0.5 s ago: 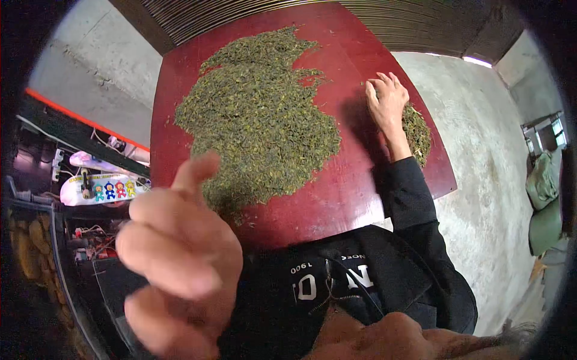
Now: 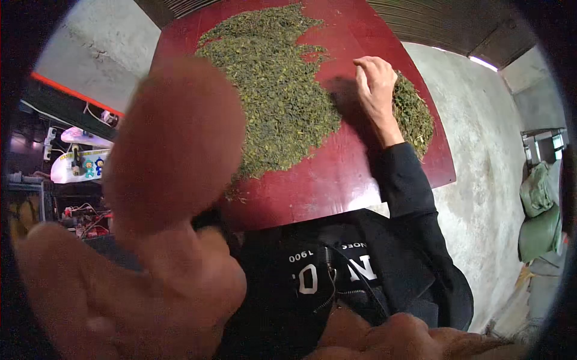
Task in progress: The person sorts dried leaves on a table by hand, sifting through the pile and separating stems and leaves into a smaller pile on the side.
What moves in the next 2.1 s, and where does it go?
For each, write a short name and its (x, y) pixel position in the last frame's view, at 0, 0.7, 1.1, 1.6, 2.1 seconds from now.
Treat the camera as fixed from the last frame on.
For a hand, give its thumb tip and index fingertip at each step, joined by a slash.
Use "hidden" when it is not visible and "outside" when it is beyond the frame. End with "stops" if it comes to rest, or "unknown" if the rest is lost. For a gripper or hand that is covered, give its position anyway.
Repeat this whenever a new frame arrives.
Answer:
left hand: (223, 291)/(199, 262) (217, 223)/(208, 200) (239, 94)/(240, 76) (284, 121)/(282, 106) (277, 116)/(277, 103)
right hand: (354, 68)/(353, 62) (351, 74)/(348, 66) (340, 78)/(339, 70) (308, 108)/(302, 94) (311, 106)/(305, 96)

